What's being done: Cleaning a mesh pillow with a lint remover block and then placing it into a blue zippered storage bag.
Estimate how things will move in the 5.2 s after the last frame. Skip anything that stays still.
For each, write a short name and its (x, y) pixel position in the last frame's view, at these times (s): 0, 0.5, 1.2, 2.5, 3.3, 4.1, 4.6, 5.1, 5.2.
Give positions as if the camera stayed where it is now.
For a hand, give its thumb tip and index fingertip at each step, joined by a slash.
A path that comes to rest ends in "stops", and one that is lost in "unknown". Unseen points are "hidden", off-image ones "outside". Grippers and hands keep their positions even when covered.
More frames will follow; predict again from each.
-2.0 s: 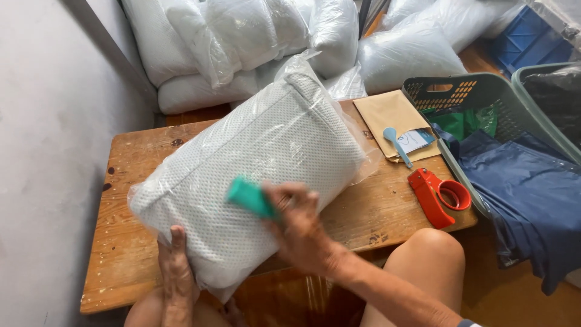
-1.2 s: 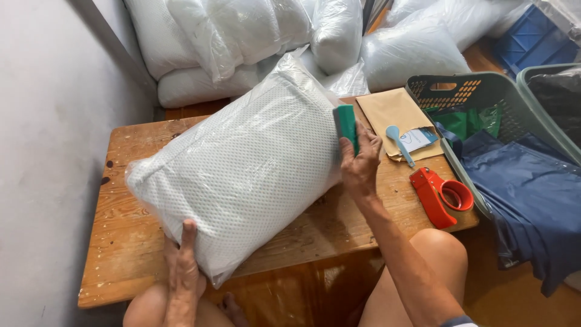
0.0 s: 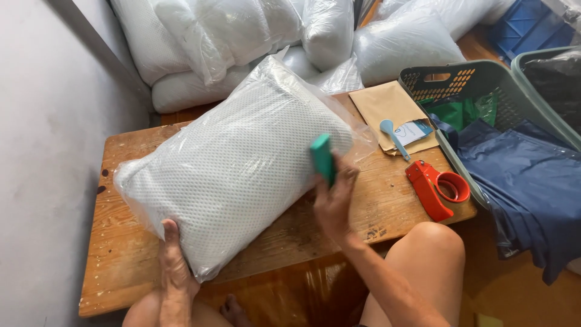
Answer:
white mesh pillow in clear plastic: (236, 165) (236, 164) (237, 161) (245, 172) (256, 176) (248, 177) (223, 189) (199, 211) (198, 210)
green lint remover block: (322, 158) (232, 263) (215, 288) (191, 307) (260, 311) outside (360, 185) (267, 171) (300, 155)
left hand: (167, 224)/(180, 203) (167, 219)/(183, 211) (169, 218)/(191, 212) (164, 233)/(176, 228) (171, 232)/(182, 219) (149, 244)/(179, 220) (151, 247)/(148, 254) (244, 186)/(220, 155) (249, 190)/(222, 157)
right hand: (319, 176)/(329, 155) (255, 256)/(246, 242) (230, 287)/(227, 264) (213, 306)/(187, 288) (273, 304)/(256, 298) outside/(286, 308) (363, 198)/(370, 170) (275, 188)/(270, 162) (299, 171)/(302, 148)

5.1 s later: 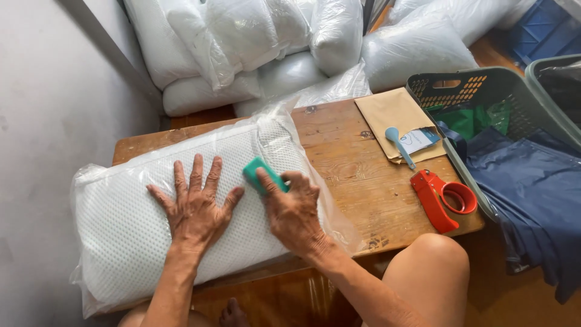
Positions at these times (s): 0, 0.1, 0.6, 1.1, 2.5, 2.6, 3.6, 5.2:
white mesh pillow in clear plastic: (195, 213) (195, 213) (194, 204) (198, 199) (195, 209) (195, 212) (199, 199) hidden
green lint remover block: (263, 176) (298, 160) (274, 155) (295, 129) (328, 238) (336, 232) (308, 205) (371, 136)
left hand: (240, 190)/(218, 158) (245, 194)/(220, 161) (272, 188)/(233, 148) (281, 198)/(248, 151) (279, 195)/(248, 154) (279, 194)/(248, 152) (276, 166)/(250, 140) unknown
right hand: (271, 193)/(266, 167) (297, 176)/(300, 153) (287, 172)/(289, 145) (294, 144)/(304, 121) (333, 240)/(327, 230) (339, 245)/(339, 217) (308, 222)/(321, 196) (371, 149)/(381, 136)

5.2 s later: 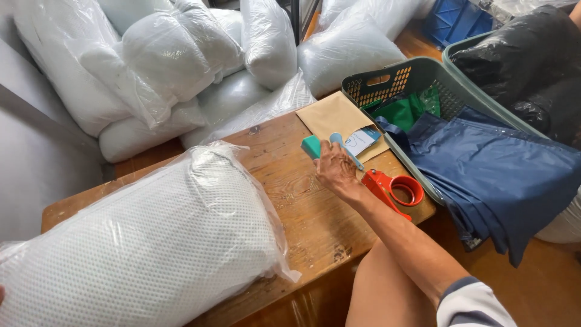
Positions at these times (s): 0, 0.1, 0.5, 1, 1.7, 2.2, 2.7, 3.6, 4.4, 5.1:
white mesh pillow in clear plastic: hidden hidden hidden hidden (213, 227) (213, 227) (202, 228) (194, 225) (190, 303) (190, 303)
green lint remover block: (312, 147) (315, 131) (346, 123) (332, 118) (330, 119) (330, 119) (334, 121) stops
blue zippered storage bag: (495, 173) (495, 173) (495, 173) (495, 173) (495, 173) (495, 173) (495, 173) (495, 173) (497, 165) (131, 238)
right hand: (315, 160)/(322, 146) (319, 147)/(326, 134) (346, 132)/(355, 123) (337, 126)/(344, 119) (332, 128)/(341, 124) (332, 128)/(341, 122) (251, 161)/(261, 132) (274, 164)/(287, 140) (474, 172)/(480, 174) (241, 271)/(244, 278)

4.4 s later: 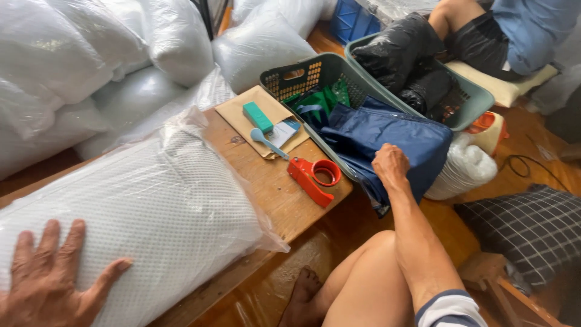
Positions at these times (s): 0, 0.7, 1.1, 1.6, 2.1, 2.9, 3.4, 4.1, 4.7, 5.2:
blue zippered storage bag: (395, 145) outside outside outside outside (26, 308) (45, 299) outside (64, 319) outside
left hand: (124, 263)/(76, 223) outside outside (105, 281)/(76, 312) outside outside (11, 286)/outside outside (150, 324)/outside outside
right hand: (381, 154)/(385, 155) (156, 291)/(164, 297) (156, 262)/(144, 259) (93, 267)/(95, 273) (134, 214)/(155, 225) (154, 234)/(144, 243) (164, 237)/(146, 244) (223, 196)/(217, 180) outside/(155, 309) (166, 244)/(176, 255)

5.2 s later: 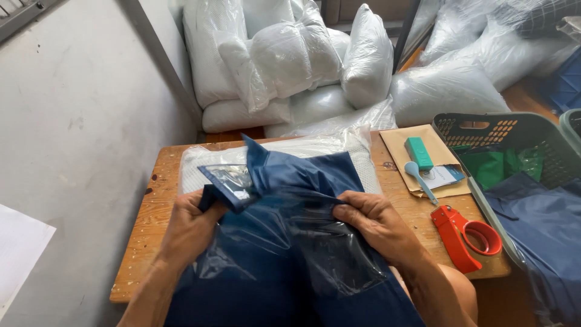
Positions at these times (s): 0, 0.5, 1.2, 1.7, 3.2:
blue zippered storage bag: (286, 241) (273, 239) (282, 187) (257, 205) (264, 187)
left hand: (233, 201)/(232, 211) (213, 186)/(217, 194) (128, 171)/(133, 175) (120, 165)/(119, 168) (369, 243)/(350, 236)
right hand: (333, 210)/(337, 221) (341, 228)/(349, 244) (443, 170)/(449, 182) (386, 184)/(381, 163) (385, 200)/(379, 167)

